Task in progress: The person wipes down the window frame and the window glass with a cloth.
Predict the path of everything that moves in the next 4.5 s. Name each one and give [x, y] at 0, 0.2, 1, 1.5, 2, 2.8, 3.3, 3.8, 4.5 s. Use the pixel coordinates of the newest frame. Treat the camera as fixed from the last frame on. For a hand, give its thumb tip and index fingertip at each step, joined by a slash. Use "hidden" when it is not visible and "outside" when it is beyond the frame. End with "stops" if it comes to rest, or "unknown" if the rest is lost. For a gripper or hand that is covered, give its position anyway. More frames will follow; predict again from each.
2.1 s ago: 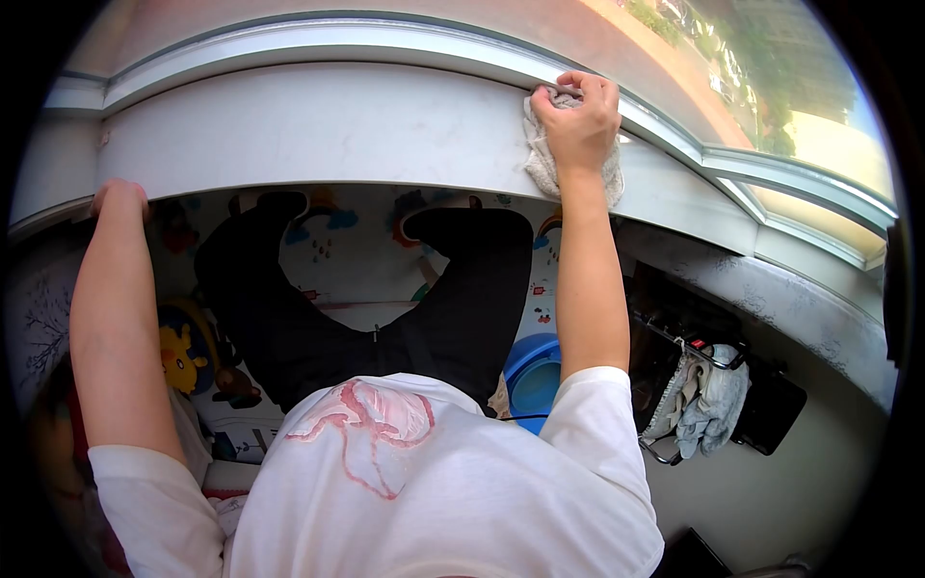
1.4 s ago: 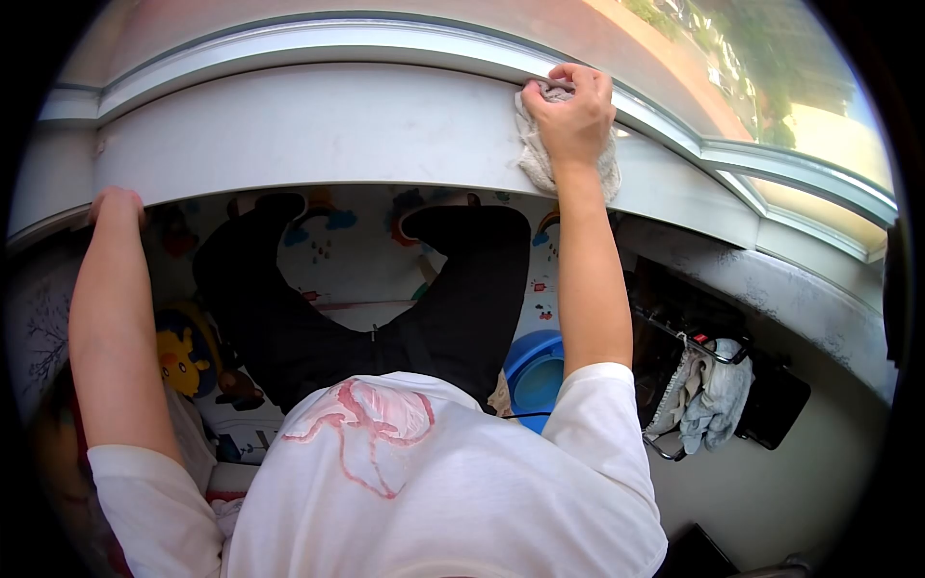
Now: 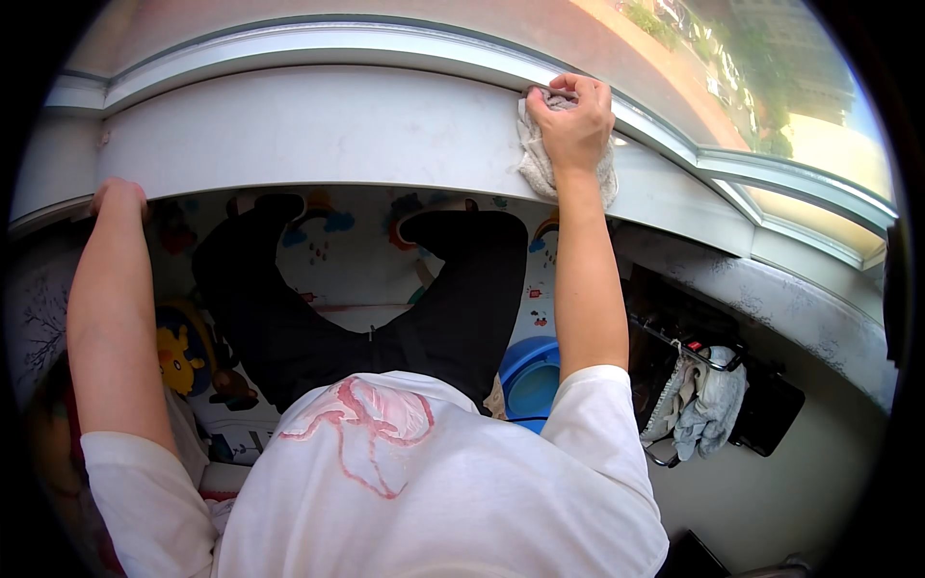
off-white cleaning cloth: [558, 149] [558, 149] [558, 149] [558, 149] [558, 149] [558, 149] [558, 149] [558, 149] [534, 122]
left hand: [113, 200]/[120, 193] [114, 197]/[121, 190] [118, 191]/[125, 185] [112, 195]/[119, 190] [114, 195]/[120, 191] [111, 202]/[117, 197] [137, 219]/[131, 206] [136, 214]/[132, 219] [138, 187]/[138, 197]
right hand: [538, 93]/[552, 87] [538, 91]/[554, 88] [538, 91]/[553, 88] [539, 92]/[553, 95] [538, 94]/[550, 97] [537, 92]/[551, 98] [614, 100]/[617, 98] [557, 129]/[628, 131] [547, 85]/[621, 116]

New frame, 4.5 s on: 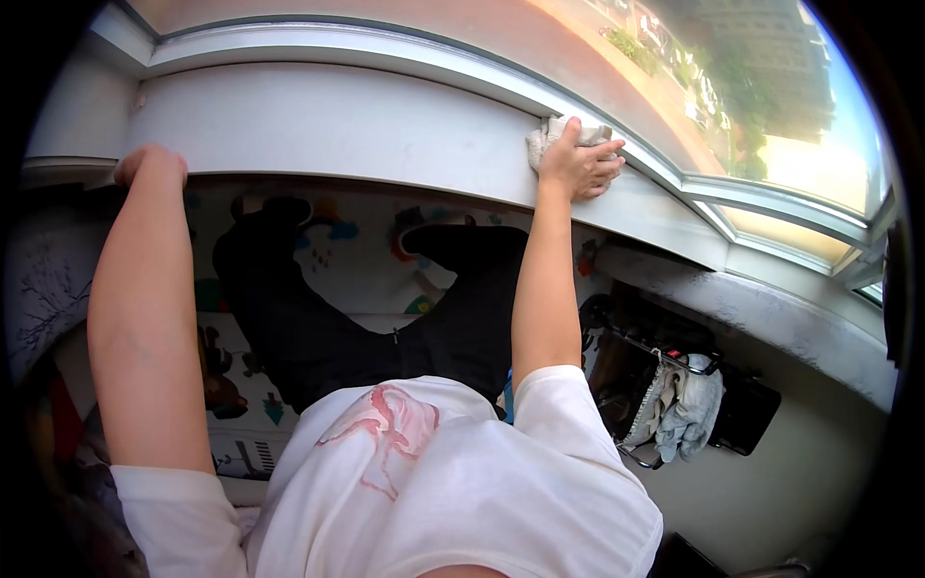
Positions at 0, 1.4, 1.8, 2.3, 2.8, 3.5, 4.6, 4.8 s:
off-white cleaning cloth: [567, 149] [448, 127] [597, 171] [560, 145] [546, 152] [510, 137] [623, 166] [652, 148]
left hand: [163, 164]/[160, 175] [154, 193]/[150, 193] [153, 195]/[149, 193] [153, 193]/[146, 199] [154, 193]/[148, 197] [155, 195]/[150, 197] stops
right hand: [572, 118]/[625, 146] [424, 159]/[455, 109] [582, 182]/[624, 181] [555, 133]/[602, 139] [536, 152]/[580, 137] [492, 135]/[531, 116] [619, 160]/[646, 172] [626, 128]/[666, 137]

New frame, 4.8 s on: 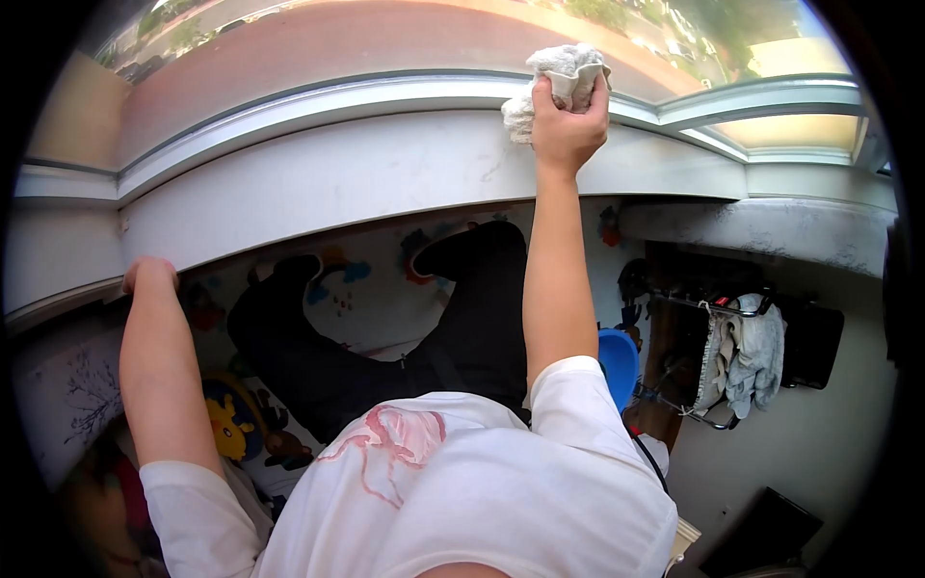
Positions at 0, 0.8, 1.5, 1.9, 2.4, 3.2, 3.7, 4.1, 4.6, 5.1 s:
off-white cleaning cloth: [554, 88] [501, 94] stops
right hand: [537, 81]/[591, 71] [474, 103]/[519, 66] stops

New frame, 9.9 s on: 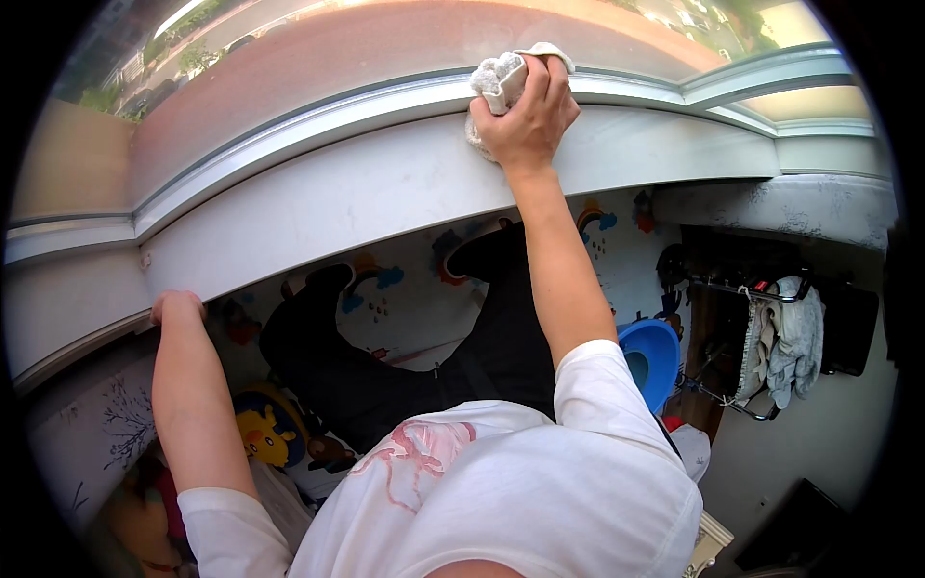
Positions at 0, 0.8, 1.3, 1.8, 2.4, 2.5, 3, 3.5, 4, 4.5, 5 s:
off-white cleaning cloth: [509, 88] [509, 88] [508, 89] [509, 88] [508, 86] [507, 86] [508, 87] [509, 100] [583, 116] [553, 120] [412, 148]
right hand: [481, 94]/[522, 57] [479, 94]/[522, 56] [479, 94]/[522, 56] [479, 94]/[523, 57] [481, 92]/[523, 56] [481, 93]/[523, 56] [481, 94]/[521, 57] [492, 108]/[532, 69] [590, 97]/[627, 88] [543, 106]/[576, 80] [395, 150]/[421, 101]

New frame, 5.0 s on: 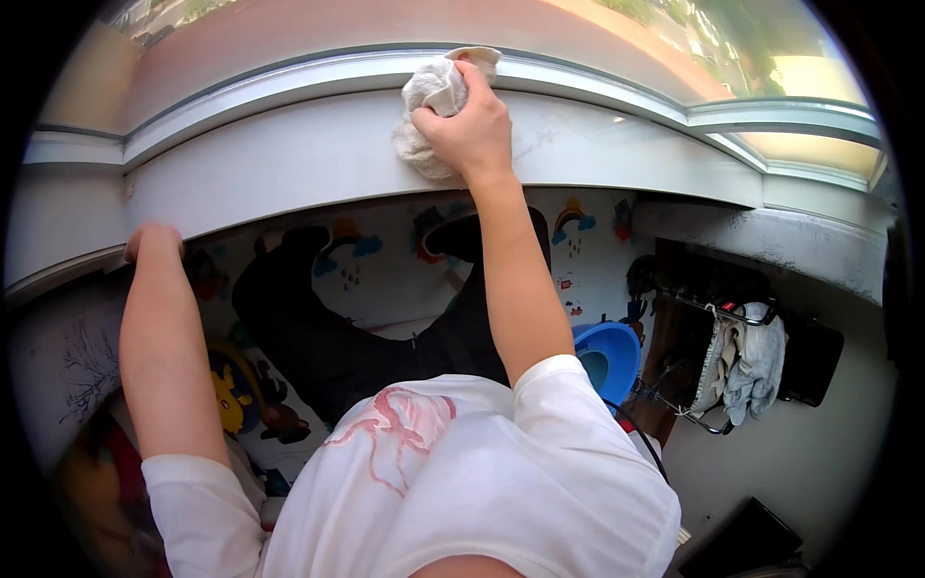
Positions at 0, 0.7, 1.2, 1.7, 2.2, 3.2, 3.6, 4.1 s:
off-white cleaning cloth: [438, 110] [647, 158] [496, 122] [635, 155] [584, 142] [567, 139] [407, 143] [532, 137]
left hand: [167, 264]/[164, 269] [171, 260]/[166, 257] [168, 259]/[165, 255] [171, 262]/[168, 252] [169, 257]/[167, 253] [170, 253]/[166, 245] stops
right hand: [422, 108]/[455, 68] [651, 133]/[674, 142] [483, 99]/[514, 98] [659, 130]/[671, 139] [589, 120]/[611, 128] [571, 111]/[597, 119] [409, 114]/[439, 100] [532, 105]/[559, 106]

